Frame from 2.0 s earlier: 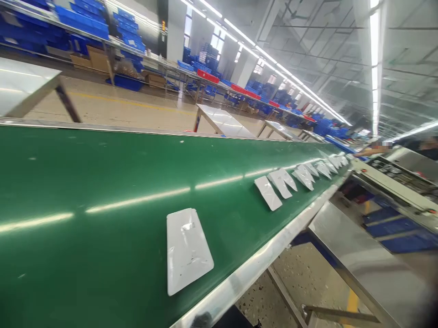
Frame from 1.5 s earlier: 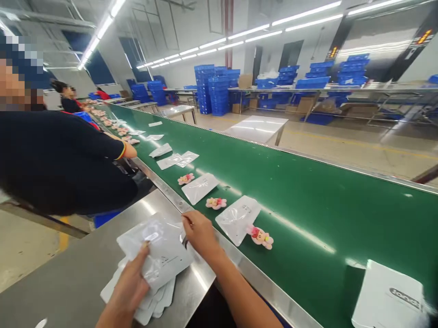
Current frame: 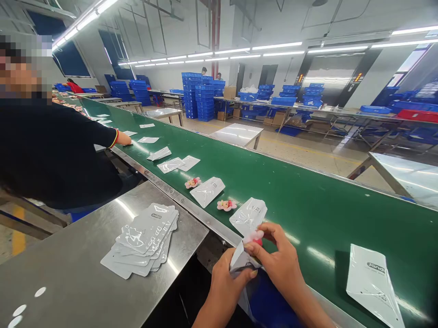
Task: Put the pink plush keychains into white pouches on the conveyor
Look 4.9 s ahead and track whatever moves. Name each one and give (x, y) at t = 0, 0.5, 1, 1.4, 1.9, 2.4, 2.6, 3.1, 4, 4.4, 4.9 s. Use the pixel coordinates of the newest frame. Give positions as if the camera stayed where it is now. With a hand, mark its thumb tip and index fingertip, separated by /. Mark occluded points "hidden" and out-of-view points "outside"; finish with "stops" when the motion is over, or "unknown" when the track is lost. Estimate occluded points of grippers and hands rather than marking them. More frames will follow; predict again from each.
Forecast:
pink plush keychain: (227, 205) (227, 205) (227, 205) (227, 205) (260, 231) (255, 260) (252, 253) hidden hidden hidden hidden
pink plush keychain: (193, 183) (193, 183) (193, 183) (193, 183) (193, 183) (193, 183) (193, 183) (193, 183) (193, 183) (275, 236) (289, 263)
white pouch: (243, 257) (292, 258) (310, 248) (310, 248) (310, 248) (310, 248) (310, 248) (310, 248) hidden hidden hidden
white pouch: (152, 226) (152, 226) (149, 225) (224, 298) (230, 262) (251, 274) (250, 266) (306, 235) (357, 252) stops
white pouch: (170, 165) (170, 165) (170, 165) (170, 165) (170, 165) (170, 165) (170, 165) (206, 183) (257, 259) (261, 268) (273, 275)
left hand: (252, 270)/(247, 256) (220, 251)/(215, 223) (160, 231)/(165, 221) (235, 323)/(237, 278) (238, 265)/(235, 268) (261, 291)/(255, 268) (267, 287)/(262, 263) (214, 196)/(206, 184) (243, 249)/(247, 237) (262, 264)/(259, 260) (281, 295)/(277, 280)
right hand: (253, 240)/(257, 234) (300, 244)/(294, 243) (266, 223)/(262, 214) (238, 282)/(236, 287) (265, 223)/(268, 228) (259, 256)/(258, 254) (262, 277)/(257, 270) (316, 220)/(321, 223) (257, 237)/(251, 242) (276, 224)/(274, 228) (277, 252)/(279, 253)

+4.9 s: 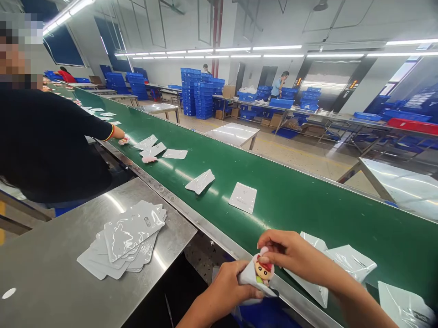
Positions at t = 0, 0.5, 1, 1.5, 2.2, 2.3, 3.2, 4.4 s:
pink plush keychain: (149, 159) (149, 159) (149, 159) (149, 159) (161, 172) (160, 177) hidden hidden
white pouch: (255, 278) (245, 270) (237, 214) (236, 203) (236, 203) (236, 203) (236, 203) hidden
white pouch: (243, 197) (243, 197) (261, 202) (232, 212) (180, 231) (183, 231) (214, 233) (247, 215)
white pouch: (175, 154) (175, 154) (175, 154) (175, 154) (175, 154) (175, 154) (175, 154) (216, 179)
left hand: (263, 297)/(261, 281) (252, 269)/(249, 258) (238, 200)/(240, 202) (243, 234)/(238, 195) (182, 232)/(189, 232) unknown
right hand: (262, 254)/(263, 255) (254, 242)/(248, 248) (258, 216)/(259, 220) unknown

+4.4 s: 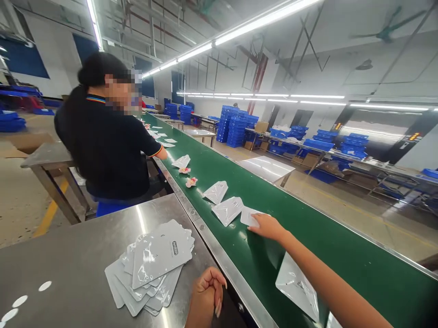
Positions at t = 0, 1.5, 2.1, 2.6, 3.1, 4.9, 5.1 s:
pink plush keychain: (192, 182) (192, 182) (190, 220) hidden hidden hidden hidden
white pouch: (251, 217) (218, 270) (211, 267) (230, 281) (236, 225) (277, 261) (277, 261)
white pouch: (162, 254) (162, 254) (162, 254) (162, 254) (162, 253) (216, 290) (221, 289)
left hand: (218, 290)/(222, 285) (209, 252)/(218, 251) (220, 264)/(220, 259) (242, 285)/(237, 273) (185, 262)/(177, 237) unknown
right hand: (252, 224)/(253, 218) (209, 214)/(213, 219) (208, 206)/(212, 211) (231, 272)/(232, 286) (237, 212)/(245, 218) (229, 265)/(228, 272) (232, 288)/(231, 286)

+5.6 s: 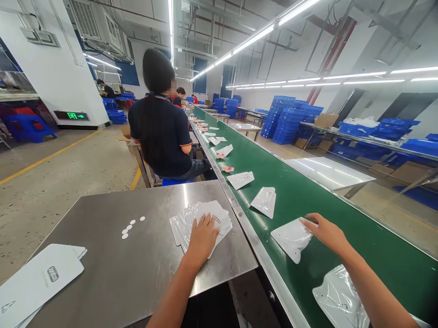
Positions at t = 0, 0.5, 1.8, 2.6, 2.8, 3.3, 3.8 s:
pink plush keychain: (228, 169) (228, 169) (231, 189) hidden hidden hidden hidden
white pouch: (292, 238) (308, 244) (308, 244) hidden hidden hidden hidden
white pouch: (209, 221) (236, 256) (229, 237) (250, 252) (254, 250) (260, 209) (267, 211)
white pouch: hidden (208, 220) (208, 220) (208, 220) (208, 220) (209, 221) (227, 249)
left hand: (216, 228)/(214, 218) (235, 250)/(238, 230) (238, 242)/(235, 242) (264, 273)/(261, 255) (261, 267)/(258, 245) (216, 228)/(218, 221) (236, 247)/(240, 236)
right hand: (302, 219)/(306, 220) (244, 236)/(243, 243) (241, 184)/(240, 187) (259, 256)/(258, 260) (258, 251)/(256, 250) (266, 194)/(270, 193) (238, 232)/(241, 237)

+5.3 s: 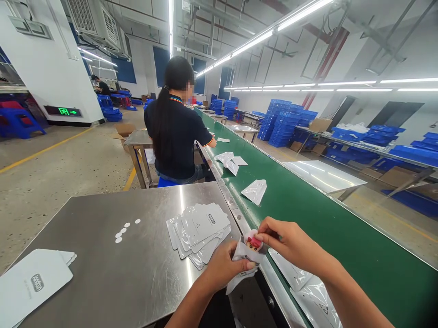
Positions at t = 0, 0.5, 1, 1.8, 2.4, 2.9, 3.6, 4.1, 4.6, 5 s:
pink plush keychain: hidden hidden hidden (234, 177) (234, 185) (278, 240) (307, 284) (300, 280) (297, 266) (321, 265)
white pouch: (244, 261) (268, 245) (289, 232) (289, 232) (289, 232) hidden hidden hidden hidden hidden
white pouch: (204, 221) (204, 221) (209, 223) (227, 238) (223, 236) (262, 261) (276, 282) (285, 296) outside (304, 300)
left hand: (254, 265)/(251, 256) (243, 246)/(240, 226) (213, 225)/(217, 220) (224, 228)/(229, 229) (223, 228)/(226, 229) (266, 271)/(262, 262) (281, 293)/(272, 284) (281, 293)/(281, 287) (298, 307)/(293, 309) (292, 304)/(285, 287)
right hand: (260, 234)/(260, 241) (275, 233)/(276, 243) (285, 210)/(287, 205) (230, 191)/(229, 192) (238, 188)/(234, 184) (283, 231)/(283, 226) (305, 266)/(305, 259) (305, 257)/(294, 260) (307, 261)/(303, 266) (332, 254)/(330, 268)

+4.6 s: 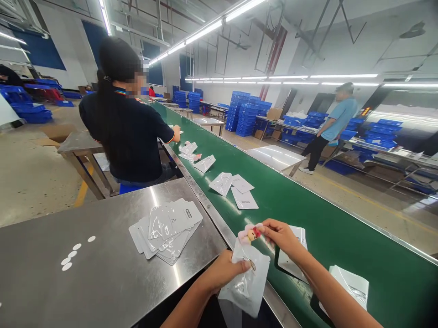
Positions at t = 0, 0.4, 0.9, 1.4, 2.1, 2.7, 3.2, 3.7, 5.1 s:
pink plush keychain: (250, 233) (263, 227) (269, 258) hidden hidden hidden hidden hidden hidden
white pouch: (246, 277) (248, 256) (265, 267) (320, 281) (395, 292) (395, 292) hidden hidden hidden
white pouch: (244, 198) (244, 198) (244, 198) (244, 198) (277, 232) (279, 263) (222, 255) (176, 249) (161, 229)
white pouch: (242, 183) (242, 183) (242, 183) (242, 183) (242, 183) (242, 183) (300, 244) (247, 226) (167, 223)
left hand: (253, 264)/(252, 267) (250, 264)/(246, 253) (258, 282)/(256, 254) (288, 291)/(276, 241) (269, 271)/(269, 248) (266, 246)/(266, 244) unknown
right hand: (259, 228)/(259, 232) (273, 217)/(273, 227) (270, 246)/(273, 255) (298, 254)/(292, 259) (274, 215)/(274, 218) (304, 291)/(288, 273) (294, 255)/(294, 263) (262, 241)/(257, 238) (158, 233)/(166, 231)

